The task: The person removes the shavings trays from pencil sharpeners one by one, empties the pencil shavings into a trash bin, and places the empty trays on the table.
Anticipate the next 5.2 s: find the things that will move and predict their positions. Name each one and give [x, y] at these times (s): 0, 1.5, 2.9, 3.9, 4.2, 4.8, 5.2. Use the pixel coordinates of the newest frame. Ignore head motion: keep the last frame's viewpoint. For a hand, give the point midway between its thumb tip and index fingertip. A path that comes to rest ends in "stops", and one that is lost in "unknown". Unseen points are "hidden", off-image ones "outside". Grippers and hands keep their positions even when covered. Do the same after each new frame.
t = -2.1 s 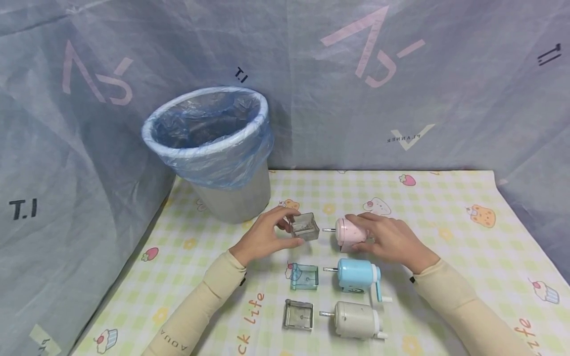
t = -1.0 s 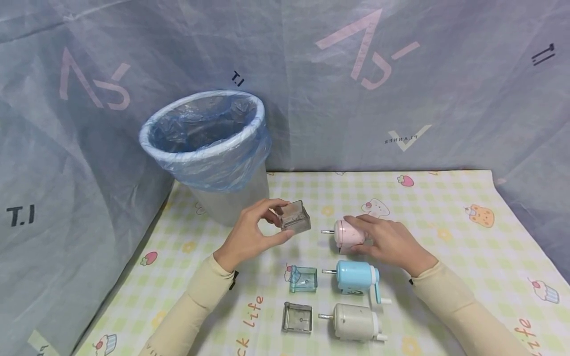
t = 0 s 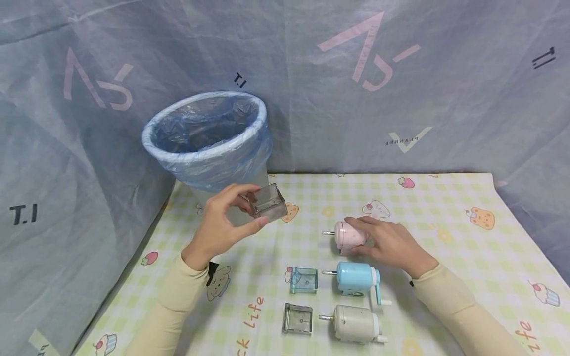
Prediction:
smoky translucent shavings tray: [270, 203] [243, 192] [214, 179] [189, 171] [184, 165] [174, 158] [170, 148]
left hand: [263, 205] [235, 193] [207, 179] [179, 169] [173, 167] [162, 159] [157, 150]

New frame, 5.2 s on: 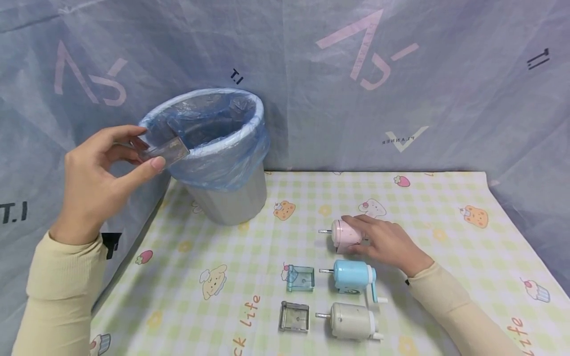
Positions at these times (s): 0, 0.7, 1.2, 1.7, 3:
smoky translucent shavings tray: [166, 144] [163, 127] [160, 113] [176, 109] [196, 86]
left hand: [152, 146] [153, 129] [151, 111] [169, 108] [190, 82]

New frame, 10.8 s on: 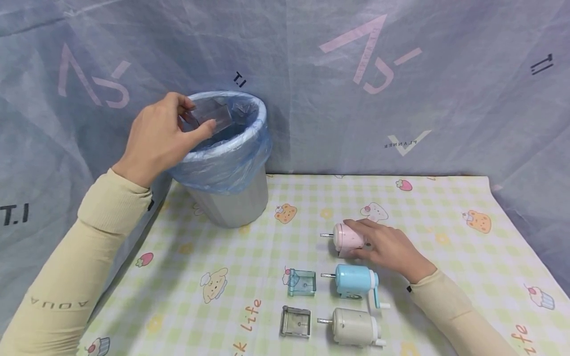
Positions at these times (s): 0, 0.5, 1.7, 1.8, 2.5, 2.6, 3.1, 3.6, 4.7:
smoky translucent shavings tray: [211, 117] [227, 130] [274, 187] [276, 190] [293, 213] [294, 217] [297, 227] [301, 237] [303, 243]
left hand: [203, 115] [219, 131] [269, 189] [271, 192] [288, 214] [288, 218] [294, 227] [297, 239] [301, 245]

